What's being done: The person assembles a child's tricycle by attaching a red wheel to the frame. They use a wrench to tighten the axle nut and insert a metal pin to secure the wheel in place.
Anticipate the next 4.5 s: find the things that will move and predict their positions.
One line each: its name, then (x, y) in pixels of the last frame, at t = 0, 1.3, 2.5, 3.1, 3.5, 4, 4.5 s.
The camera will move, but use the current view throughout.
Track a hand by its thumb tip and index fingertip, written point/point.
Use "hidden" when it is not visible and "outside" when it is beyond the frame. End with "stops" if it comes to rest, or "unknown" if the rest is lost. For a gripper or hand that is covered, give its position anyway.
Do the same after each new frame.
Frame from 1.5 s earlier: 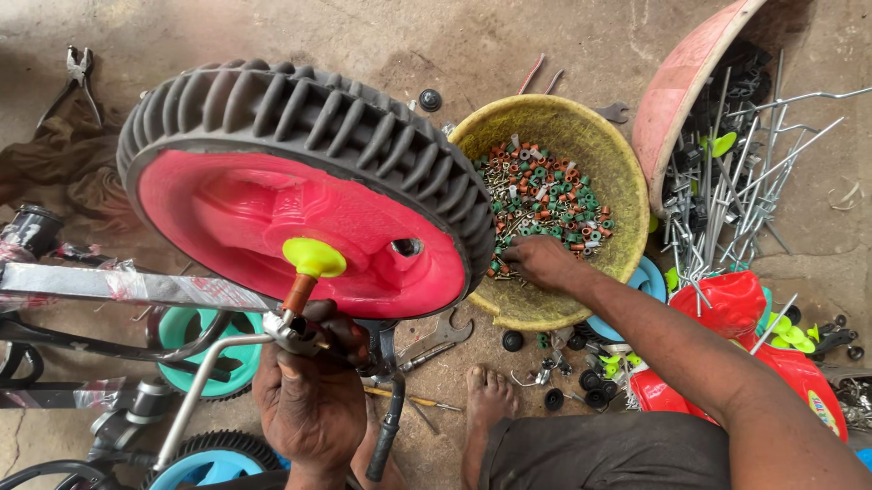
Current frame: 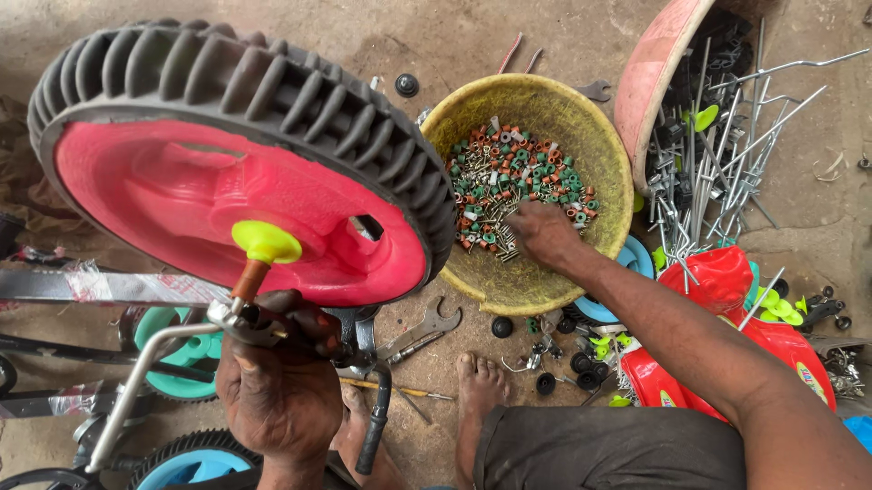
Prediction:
child's tricycle frame with red front wheel: (259, 231) (260, 235) (259, 238) (302, 237) (282, 234) (327, 221) (338, 230)
left hand: (232, 362)/(251, 278) (237, 367)/(276, 319) (241, 372)/(288, 312) (238, 353)/(297, 258) (275, 307)/(265, 236) (338, 274)/(343, 241) (348, 286)/(341, 244)
right hand: (517, 221)/(511, 225) (505, 251)/(494, 242) (490, 243)/(491, 247) (490, 246)/(492, 236) (525, 218)/(532, 218) (497, 349)/(490, 327) (388, 274)/(375, 258)

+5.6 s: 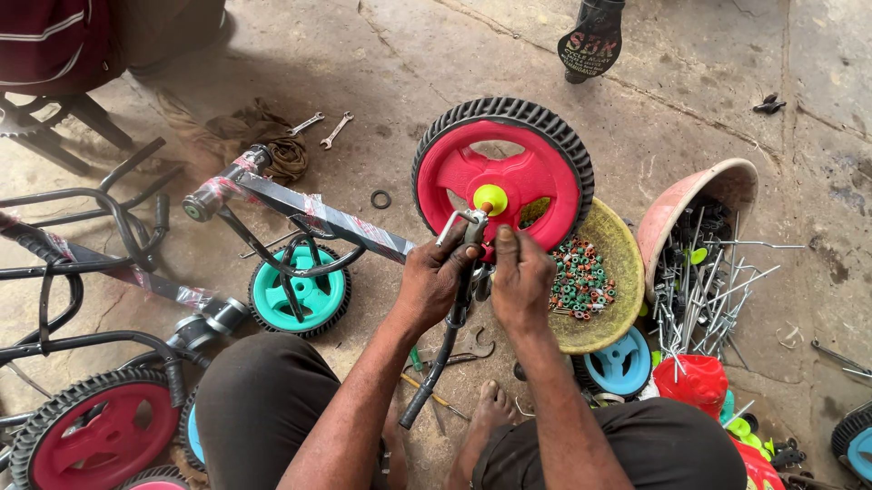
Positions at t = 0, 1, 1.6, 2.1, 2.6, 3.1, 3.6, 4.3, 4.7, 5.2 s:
child's tricycle frame with red front wheel: (480, 215) (480, 218) (480, 220) (475, 214) (472, 213) (475, 213) (516, 217) (507, 209) (527, 186) (425, 221)
left hand: (476, 248)/(478, 232) (470, 252)/(472, 229) (463, 255)/(472, 241) (457, 251)/(464, 233) (456, 249)/(457, 228) (482, 236)/(474, 239) (534, 258)/(513, 246) (522, 242)/(499, 238) (518, 198)/(511, 180) (349, 185)/(361, 207)
right hand: (503, 236)/(497, 251) (495, 261)/(500, 246) (483, 245)/(491, 241) (476, 242)/(480, 255) (472, 241)/(481, 252) (580, 237)/(564, 230) (622, 265)/(586, 271) (608, 270)/(582, 273) (570, 288)/(568, 249) (474, 294)/(466, 282)

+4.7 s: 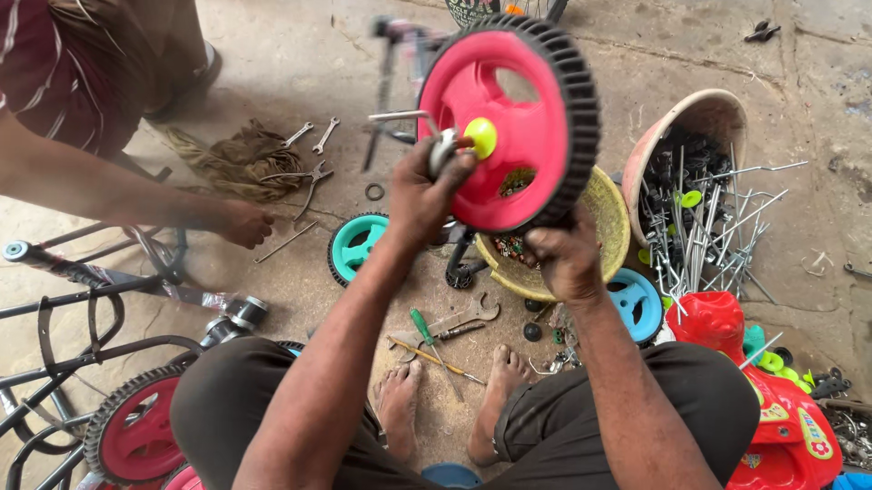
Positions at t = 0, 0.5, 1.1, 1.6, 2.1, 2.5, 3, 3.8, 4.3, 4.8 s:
child's tricycle frame with red front wheel: (480, 147) (403, 199) (402, 226) (376, 205) (381, 214) (384, 223) (376, 213) (404, 230) (369, 224) (354, 214)
left hand: (471, 158)/(466, 145) (333, 180)/(348, 198) (334, 218)/(348, 216) (405, 250)/(411, 244) (403, 223)/(420, 220) (415, 239)/(428, 225) (418, 235)/(431, 220) (457, 243)/(469, 237) (418, 228)/(441, 226) (413, 230)/(403, 204)
right hand: (536, 234)/(531, 199) (453, 257)/(448, 249) (422, 247)/(414, 231) (414, 232)/(414, 226) (427, 247)/(426, 215) (423, 233)/(430, 210) (413, 230)/(418, 192) (476, 206)/(466, 205) (416, 229)/(399, 203) (405, 187)/(384, 201)

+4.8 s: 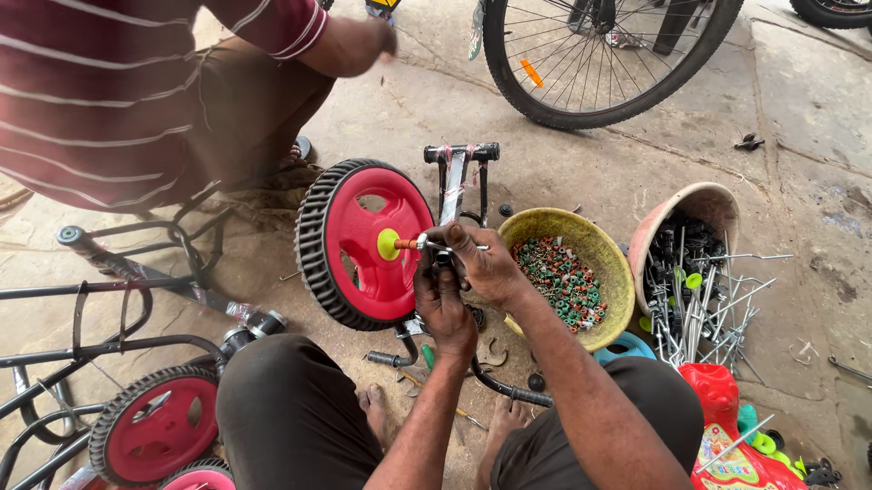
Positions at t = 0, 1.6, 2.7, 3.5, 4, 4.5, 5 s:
child's tricycle frame with red front wheel: (395, 248) (434, 261) (451, 275) (464, 286) stops
left hand: (445, 270)/(438, 246) (422, 267)/(424, 251) (451, 417)/(451, 389) (416, 277)/(428, 272) (412, 277)/(430, 283) (405, 272)/(428, 286) (436, 296)/(438, 288)
right hand: (452, 229)/(424, 240) (468, 261)/(474, 236) (499, 288)/(492, 268) (511, 313)/(513, 279) (518, 301)/(522, 276) (529, 307)/(522, 283) (529, 311)/(526, 288)

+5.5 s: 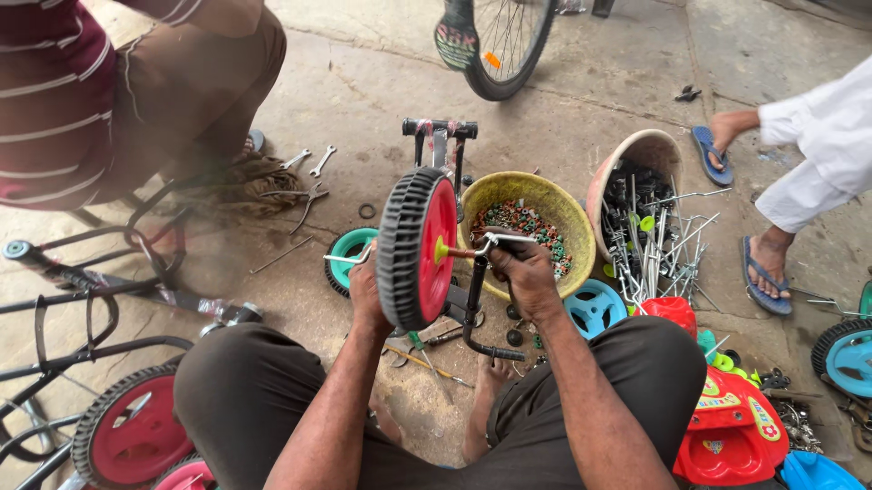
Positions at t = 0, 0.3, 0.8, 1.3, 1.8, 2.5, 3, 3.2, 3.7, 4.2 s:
left hand: (400, 256)/(402, 248) (402, 263)/(400, 263) (378, 249)/(389, 247) (431, 276)/(397, 262) (422, 253)/(393, 242) (434, 242)/(402, 238) (454, 253)/(415, 242) (447, 248)/(410, 239) (438, 238)/(409, 231) (352, 234)/(359, 226)
right hand: (492, 252)/(488, 235) (493, 260)/(480, 235) (488, 248)/(478, 232) (483, 242)/(482, 223) (480, 255)/(480, 232) (481, 257)/(476, 239) (476, 277)/(472, 256) (481, 282)/(471, 259) (466, 273)/(462, 254) (474, 248)/(474, 243)

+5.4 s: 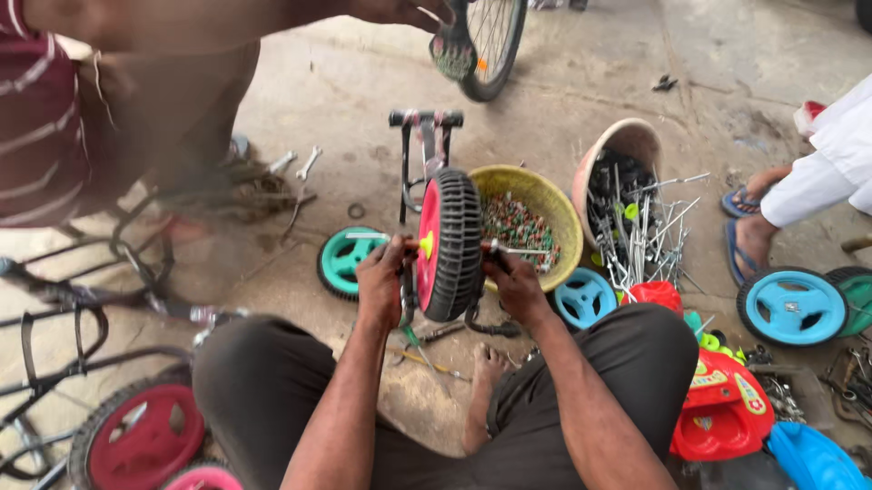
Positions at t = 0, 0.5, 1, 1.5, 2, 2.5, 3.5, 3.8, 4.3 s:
child's tricycle frame with red front wheel: (444, 248) (433, 242) (417, 208) (411, 175) (407, 175) (406, 168) (404, 174) (396, 162) (376, 174)
left hand: (397, 239)/(412, 244) (375, 229)/(404, 237) (361, 190)/(395, 198) (439, 247)/(439, 249) (461, 185)/(456, 168) (462, 174)/(455, 158) (466, 177)/(461, 180) (449, 169)/(444, 164) (421, 176)/(421, 174)
right hand: (486, 263)/(478, 249) (473, 255)/(468, 246) (468, 211)/(462, 211) (456, 165)/(451, 177) (463, 172)/(465, 176) (485, 153)/(491, 125) (469, 162)/(467, 141) (488, 162)/(483, 153) (446, 338)/(443, 332)

